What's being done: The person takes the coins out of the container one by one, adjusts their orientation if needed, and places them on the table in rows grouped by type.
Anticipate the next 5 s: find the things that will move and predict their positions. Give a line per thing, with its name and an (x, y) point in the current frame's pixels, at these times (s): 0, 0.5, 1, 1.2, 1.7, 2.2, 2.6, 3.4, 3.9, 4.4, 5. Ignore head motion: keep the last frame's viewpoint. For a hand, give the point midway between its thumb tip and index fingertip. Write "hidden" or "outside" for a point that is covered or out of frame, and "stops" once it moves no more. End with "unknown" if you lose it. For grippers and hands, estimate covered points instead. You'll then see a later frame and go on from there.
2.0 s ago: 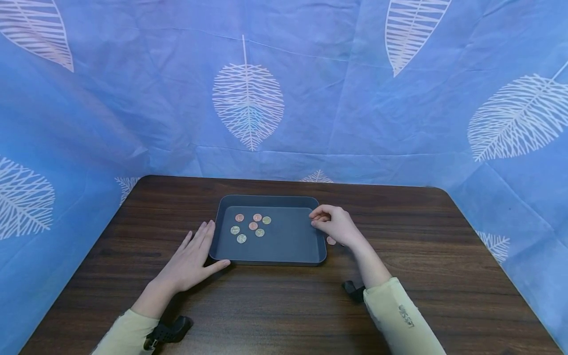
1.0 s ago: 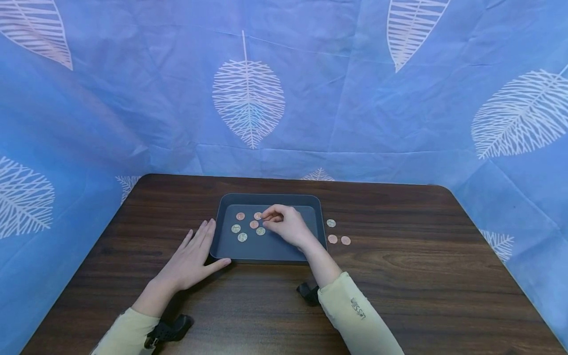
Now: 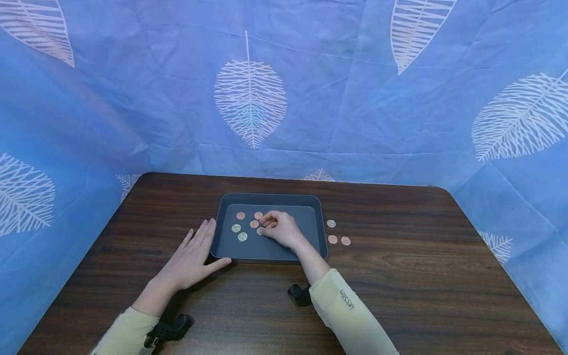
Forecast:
gold coin: (261, 231) (260, 232) (261, 232) (261, 232) (263, 233) (264, 233) (270, 226) (312, 218) (334, 218) (342, 223) (343, 225)
right hand: (266, 227) (266, 229) (265, 232) (266, 232) (267, 233) (267, 229) (276, 223) (318, 215) (341, 215) (350, 219) (350, 222)

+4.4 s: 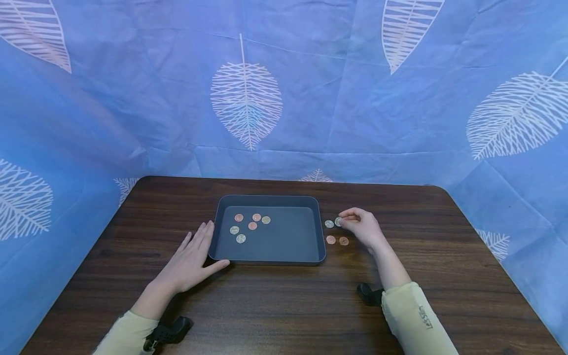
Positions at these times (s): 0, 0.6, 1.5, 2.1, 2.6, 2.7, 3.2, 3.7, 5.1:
right hand: (346, 219) (347, 222) (348, 222) (348, 222) (342, 218) (338, 217) (305, 219) (268, 227) (245, 237)

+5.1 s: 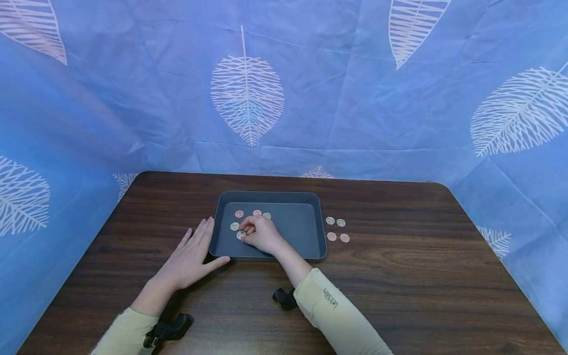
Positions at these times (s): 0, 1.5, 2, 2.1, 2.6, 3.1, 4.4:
gold coin: (240, 235) (240, 236) (245, 233) (249, 230) (277, 219) (309, 212) (352, 219)
right hand: (246, 235) (246, 236) (251, 230) (255, 228) (283, 216) (317, 210) (361, 216)

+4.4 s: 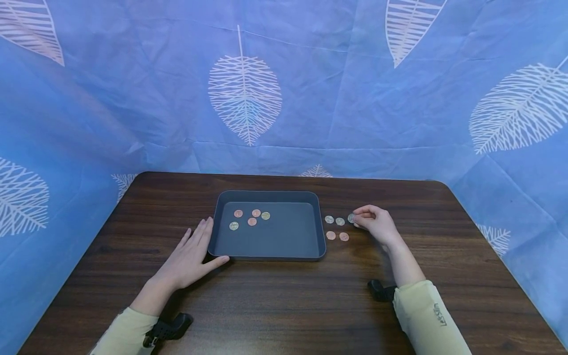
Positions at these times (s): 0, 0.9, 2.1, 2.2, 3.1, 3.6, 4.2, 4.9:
right hand: (360, 215) (362, 219) (362, 220) (362, 219) (320, 211) (290, 211) (263, 211) (256, 216)

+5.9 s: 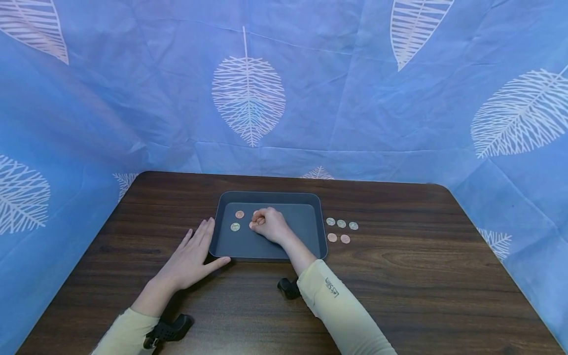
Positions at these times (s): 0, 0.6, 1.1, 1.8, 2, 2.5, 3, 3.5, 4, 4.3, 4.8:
copper coin: (253, 225) (253, 225) (252, 228) (265, 221) (278, 219) (310, 216) (341, 222) (356, 231) (358, 236) stops
right hand: (258, 223) (258, 225) (256, 224) (271, 218) (284, 215) (318, 213) (348, 219) (363, 226) (366, 231) stops

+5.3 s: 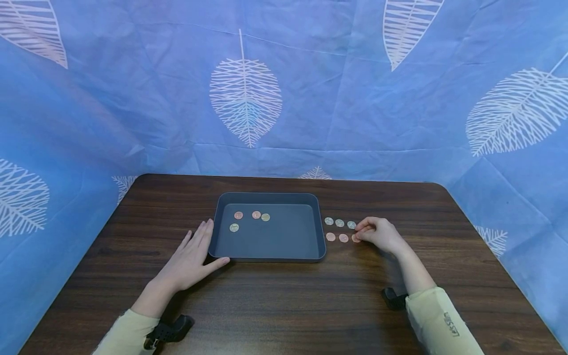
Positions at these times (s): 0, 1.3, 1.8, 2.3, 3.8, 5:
right hand: (363, 232) (294, 211) (271, 211) (270, 213) (270, 220) (270, 223)

